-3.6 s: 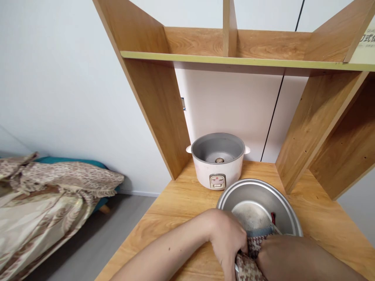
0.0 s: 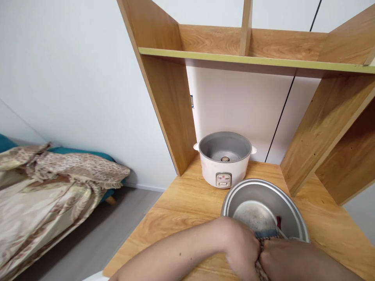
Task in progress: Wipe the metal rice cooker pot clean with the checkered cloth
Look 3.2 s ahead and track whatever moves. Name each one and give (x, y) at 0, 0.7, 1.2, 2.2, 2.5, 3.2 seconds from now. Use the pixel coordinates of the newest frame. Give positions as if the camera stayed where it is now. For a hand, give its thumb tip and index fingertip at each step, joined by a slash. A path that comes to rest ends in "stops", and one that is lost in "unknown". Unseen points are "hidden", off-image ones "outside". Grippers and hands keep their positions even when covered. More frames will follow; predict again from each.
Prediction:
right hand: outside outside outside/(254, 278) outside outside outside

